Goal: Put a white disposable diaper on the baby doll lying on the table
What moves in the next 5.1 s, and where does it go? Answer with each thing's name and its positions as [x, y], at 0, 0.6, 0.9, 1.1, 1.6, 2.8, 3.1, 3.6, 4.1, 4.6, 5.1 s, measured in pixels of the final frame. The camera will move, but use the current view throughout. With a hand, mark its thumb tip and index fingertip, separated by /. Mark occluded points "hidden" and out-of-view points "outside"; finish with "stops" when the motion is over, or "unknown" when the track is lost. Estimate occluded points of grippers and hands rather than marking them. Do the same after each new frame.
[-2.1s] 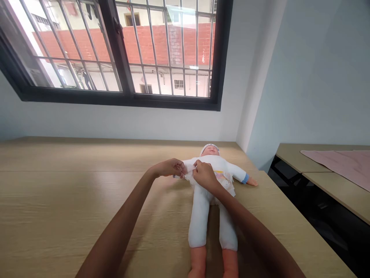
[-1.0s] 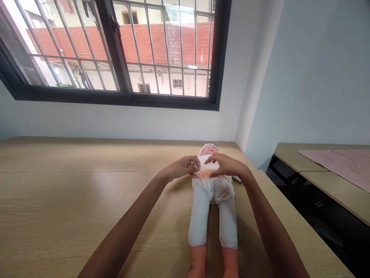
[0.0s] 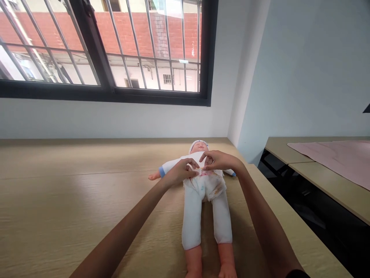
left hand: [199, 173]/[197, 170] [200, 173]/[199, 171] [198, 171]/[197, 172] [198, 171]/[197, 171] [197, 174]/[197, 170] [196, 175]/[196, 171] [195, 175]/[194, 173] [194, 172]/[195, 172] [198, 173]/[197, 171] [189, 174]/[189, 172] [191, 181]/[191, 170]
right hand: [205, 171]/[201, 164] [205, 172]/[198, 159] [205, 173]/[198, 162] [202, 173]/[197, 163] [201, 174]/[197, 163] [202, 175]/[195, 162] [202, 175]/[193, 163] [201, 173]/[194, 162] [201, 171]/[198, 164] [208, 162]/[207, 156] [219, 169]/[216, 164]

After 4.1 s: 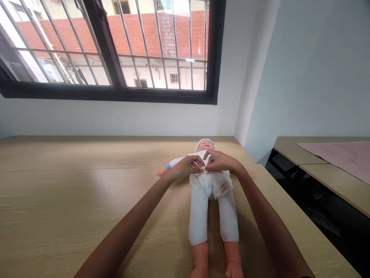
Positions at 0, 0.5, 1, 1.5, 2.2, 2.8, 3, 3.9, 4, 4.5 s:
left hand: [204, 170]/[203, 168] [196, 172]/[195, 169] [198, 178]/[198, 167] [208, 172]/[203, 165] [206, 177]/[203, 175] [206, 175]/[199, 172] [205, 175]/[201, 171] [207, 175]/[201, 172] [206, 174]/[200, 171] [202, 174]/[199, 173]
right hand: [208, 169]/[205, 161] [214, 159]/[214, 154] [225, 168]/[223, 162] [222, 173]/[218, 163] [218, 175]/[217, 170] [215, 172]/[216, 171] [215, 173]/[213, 171] [221, 170]/[215, 164] stops

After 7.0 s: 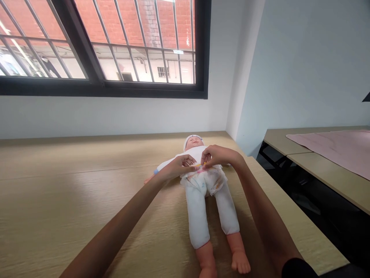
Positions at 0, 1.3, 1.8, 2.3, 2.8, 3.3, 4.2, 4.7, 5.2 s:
left hand: [200, 169]/[196, 168] [206, 169]/[200, 169] [205, 171]/[200, 170] [205, 171]/[201, 169] [205, 172]/[201, 170] [205, 173]/[201, 168] [206, 169]/[203, 169] [209, 171]/[201, 172] [206, 171]/[201, 170]
right hand: [206, 169]/[204, 167] [203, 167]/[201, 164] [203, 167]/[204, 162] [203, 167]/[203, 162] [205, 166]/[204, 163] [209, 160]/[209, 159] [205, 167]/[201, 162] [209, 165]/[201, 163] [209, 164]/[205, 162]

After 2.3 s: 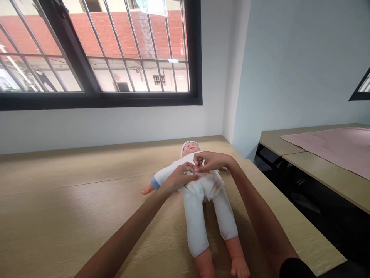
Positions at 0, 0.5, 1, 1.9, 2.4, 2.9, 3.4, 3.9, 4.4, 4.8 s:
left hand: [202, 177]/[198, 175] [202, 178]/[198, 176] [202, 179]/[198, 174] [203, 175]/[200, 175] [205, 177]/[198, 178] [202, 176]/[198, 176] [197, 172]/[197, 175] [194, 173]/[194, 176] [194, 171]/[194, 175] [197, 177]/[195, 177]
right hand: [200, 172]/[199, 167] [201, 172]/[201, 168] [205, 166]/[205, 165] [201, 173]/[197, 167] [205, 170]/[197, 168] [205, 170]/[202, 167] [200, 174]/[195, 168] [198, 174]/[194, 168] stops

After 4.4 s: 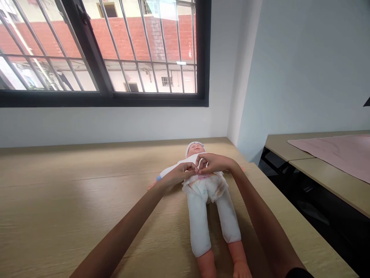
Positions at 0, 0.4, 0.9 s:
left hand: [199, 171]/[198, 176] [202, 177]/[199, 178] [203, 178]/[199, 179]

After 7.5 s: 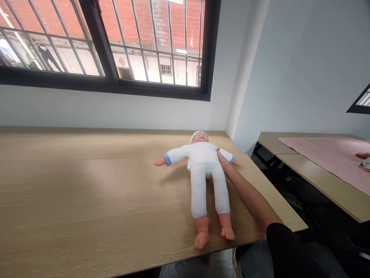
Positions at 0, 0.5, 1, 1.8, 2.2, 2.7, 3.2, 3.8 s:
white disposable diaper: hidden hidden outside [226, 240] [227, 236] [224, 247] [267, 231] [254, 180]
baby doll in white outfit: hidden [204, 164] [209, 164] [209, 164] [209, 164] [209, 164] [210, 160] [210, 155]

